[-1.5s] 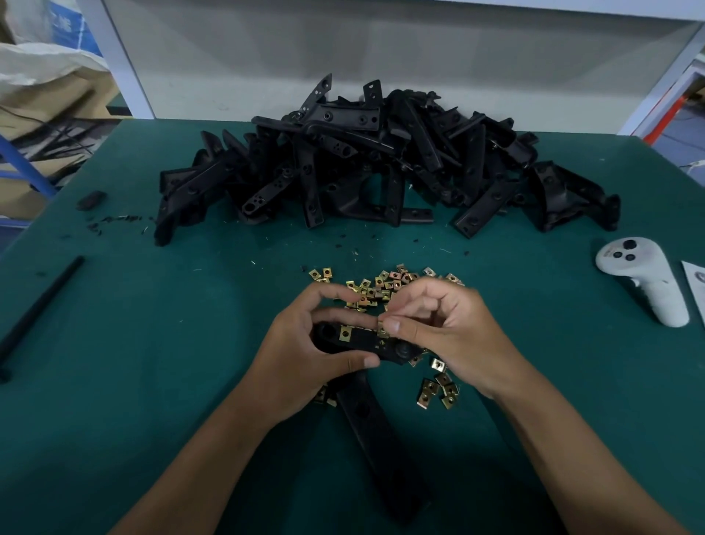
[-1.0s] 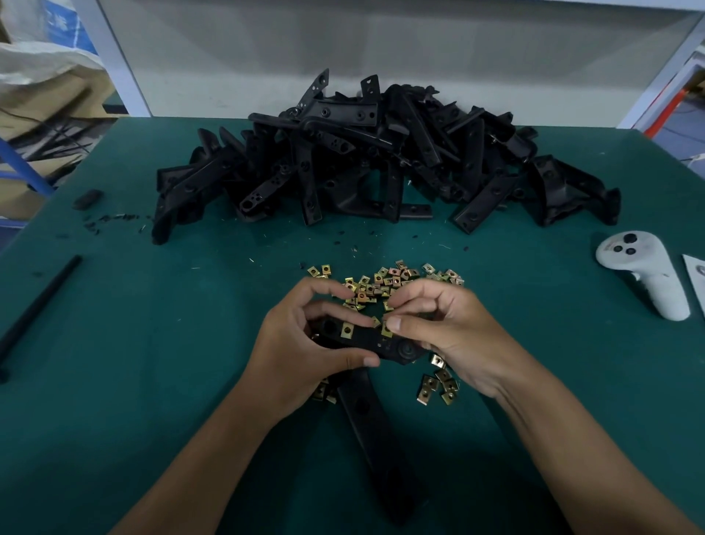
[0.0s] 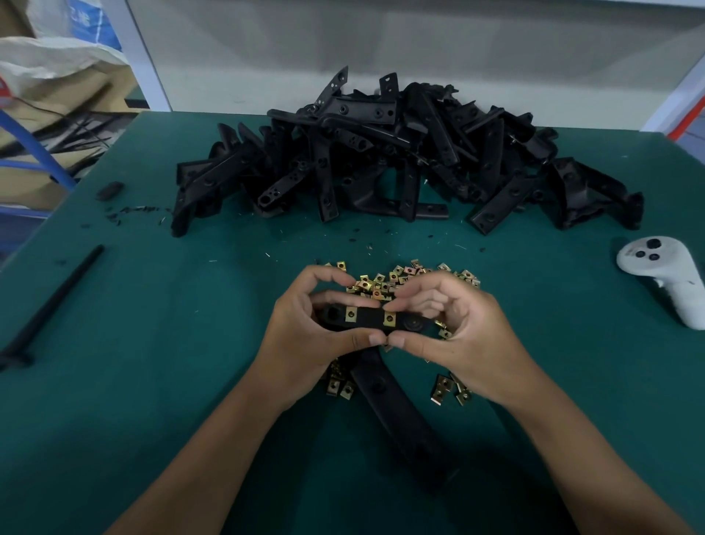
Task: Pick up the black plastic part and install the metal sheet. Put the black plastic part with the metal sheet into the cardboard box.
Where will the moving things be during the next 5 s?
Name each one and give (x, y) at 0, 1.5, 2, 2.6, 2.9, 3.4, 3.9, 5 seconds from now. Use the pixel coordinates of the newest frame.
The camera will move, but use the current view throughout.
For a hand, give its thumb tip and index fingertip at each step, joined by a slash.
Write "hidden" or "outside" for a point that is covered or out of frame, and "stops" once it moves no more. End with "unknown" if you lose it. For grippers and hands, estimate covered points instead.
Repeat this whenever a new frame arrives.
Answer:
black plastic handle part: (382, 392) outside hidden hidden hidden hidden hidden hidden
black plastic handle part: (409, 188) (409, 188) (409, 188) (409, 188) (425, 162) (333, 304) (369, 350) (376, 367)
brass metal clip: (351, 314) outside hidden hidden hidden hidden hidden hidden
brass metal clip: (390, 319) outside hidden hidden hidden hidden hidden hidden
left hand: (387, 337)/(356, 282) outside (482, 321)/(479, 362) (299, 261)/(321, 303) (294, 260)/(323, 296) (295, 257)/(305, 252) (364, 300)/(360, 300) (375, 310)/(368, 304)
right hand: (390, 334)/(397, 290) outside outside (390, 199)/(424, 187) (466, 182)/(457, 181) (403, 299)/(398, 273) (412, 298)/(405, 277) (449, 288)/(424, 251)

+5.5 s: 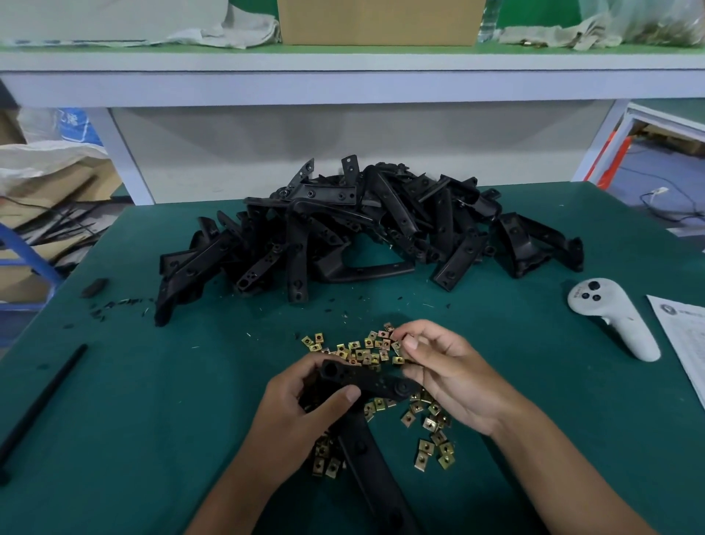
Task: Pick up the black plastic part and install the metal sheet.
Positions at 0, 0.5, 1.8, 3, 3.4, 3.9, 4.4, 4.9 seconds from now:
black plastic handle part: (359, 446) (362, 454) (363, 456) (375, 455) (371, 461) (369, 459) (366, 456) (374, 443)
brass metal clip: (401, 344) (381, 364) (367, 376) (351, 388) (342, 393) (339, 392) (338, 389) (331, 384)
brass metal clip: hidden hidden hidden hidden (393, 344) (377, 373) (375, 378) hidden
left hand: (355, 384)/(354, 369) (362, 398)/(358, 366) (363, 391)/(365, 370) (370, 403)/(364, 372) (371, 409)/(366, 376) (368, 405)/(363, 379) (366, 402)/(363, 378) (358, 392)/(355, 370)
right hand: (402, 339)/(389, 335) (383, 360)/(375, 355) (369, 404)/(369, 370) (393, 360)/(394, 363) (397, 344)/(383, 336) (379, 368)/(370, 363) (381, 365)/(367, 367) (366, 400)/(367, 381)

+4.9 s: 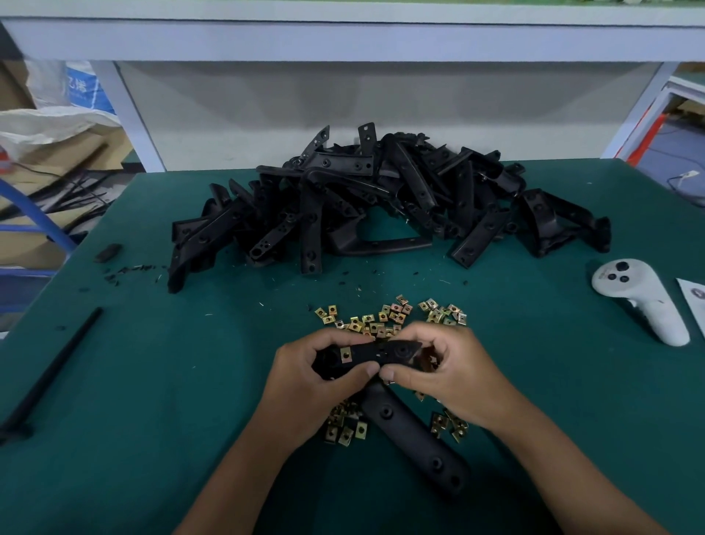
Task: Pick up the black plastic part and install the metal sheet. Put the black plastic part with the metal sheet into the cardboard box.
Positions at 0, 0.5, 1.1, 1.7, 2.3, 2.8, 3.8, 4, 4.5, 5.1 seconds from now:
black plastic handle part: (389, 414) (380, 421) (382, 427) (378, 433) (384, 429) (382, 430) (383, 425) (387, 411) (442, 448) outside
brass metal clip: (346, 354) (345, 353) (349, 358) (354, 363) (351, 361) (350, 362) (342, 363) (346, 349) (395, 371) outside
brass metal clip: hidden hidden (384, 344) (391, 352) (391, 346) (388, 360) (378, 355) (383, 344) (432, 367) outside
left hand: (374, 363)/(371, 342) (374, 362)/(372, 340) (376, 367)/(378, 345) (383, 377)/(382, 353) (383, 374)/(379, 348) (380, 374)/(377, 348) (372, 370)/(371, 352) (368, 359)/(359, 332) (399, 391)/(403, 369) outside
right hand: (382, 372)/(383, 353) (400, 348)/(383, 340) (397, 349)/(384, 338) (390, 346)/(381, 336) (391, 338)/(382, 332) (396, 349)/(382, 343) (379, 370)/(374, 347) (385, 355)/(382, 335) (442, 384)/(434, 356) unknown

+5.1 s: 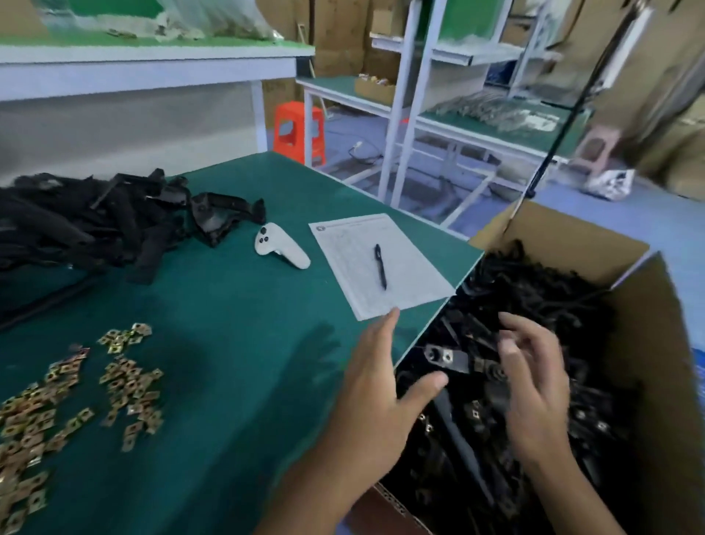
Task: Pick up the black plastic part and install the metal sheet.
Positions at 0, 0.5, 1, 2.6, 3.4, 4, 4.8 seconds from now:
black plastic handle part: (28, 309) (28, 309) (28, 309) (33, 461) (66, 439) (90, 461) (107, 464)
left hand: (442, 374)/(414, 311) (40, 383)/(95, 407) outside outside outside outside outside
right hand: (503, 339)/(494, 324) (308, 343)/(312, 369) (39, 310)/(36, 273) outside (84, 436)/(76, 418) (85, 388)/(77, 391) (97, 331)/(83, 318)

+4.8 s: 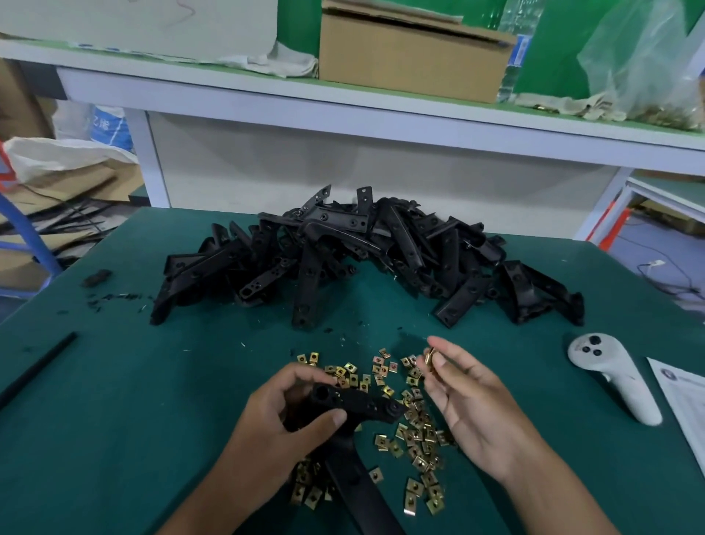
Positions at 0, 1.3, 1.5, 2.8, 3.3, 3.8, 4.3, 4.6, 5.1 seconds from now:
black plastic handle part: (350, 474) (363, 477) (364, 484) (363, 504) (362, 500) (364, 459) (359, 477) (350, 474) (346, 482)
brass metal clip: (430, 357) (408, 379) (405, 399) (379, 414) (371, 425) (348, 388) (345, 400) (338, 390) (332, 399)
left hand: (342, 412)/(335, 387) (359, 438)/(350, 400) (363, 440)/(355, 405) (362, 445)/(355, 416) (362, 438)/(355, 411) (344, 404)/(344, 385) (345, 419)/(350, 394) (344, 405)/(348, 374) (354, 425)/(349, 393)
right hand: (432, 363)/(423, 341) (405, 385)/(395, 374) (408, 389)/(415, 408) (381, 405)/(379, 403) (390, 392)/(370, 409) (403, 403)/(388, 365) (408, 377)/(396, 368) (404, 393)/(388, 370) (400, 386)/(407, 395)

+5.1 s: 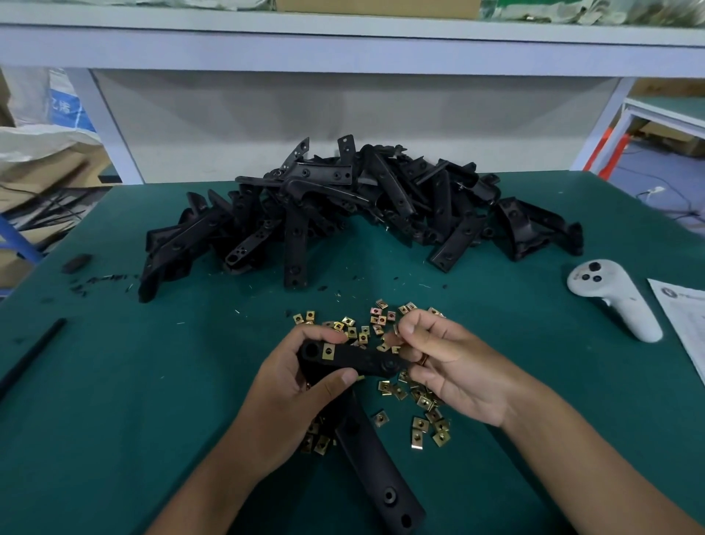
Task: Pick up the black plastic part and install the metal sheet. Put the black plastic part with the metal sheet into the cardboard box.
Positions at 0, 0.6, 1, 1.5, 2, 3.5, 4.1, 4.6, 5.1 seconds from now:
black plastic handle part: (354, 428) (357, 450) (358, 450) (365, 407) (604, 509) hidden hidden hidden hidden
black plastic handle part: hidden hidden hidden hidden hidden (428, 229) (349, 228) (318, 300) (371, 388)
brass metal clip: (328, 351) (337, 362) (339, 362) (331, 343) (537, 387) hidden hidden hidden hidden
brass metal clip: (399, 330) (379, 357) (379, 364) (371, 339) (612, 395) hidden hidden hidden hidden
left hand: (353, 373)/(344, 343) (373, 386)/(355, 355) (373, 385)/(354, 354) (347, 359)/(330, 333) (541, 414)/(526, 372) (275, 323)/(296, 342) (304, 338)/(298, 325) (273, 321)/(279, 352) (345, 369)/(325, 382)
right hand: (397, 330)/(403, 338) (377, 352)/(379, 352) (379, 347)/(374, 359) (378, 354)/(370, 328) (629, 426)/(616, 382) (412, 236)/(420, 257) (359, 298)/(363, 294) (412, 355)/(386, 316) (407, 328)/(396, 305)

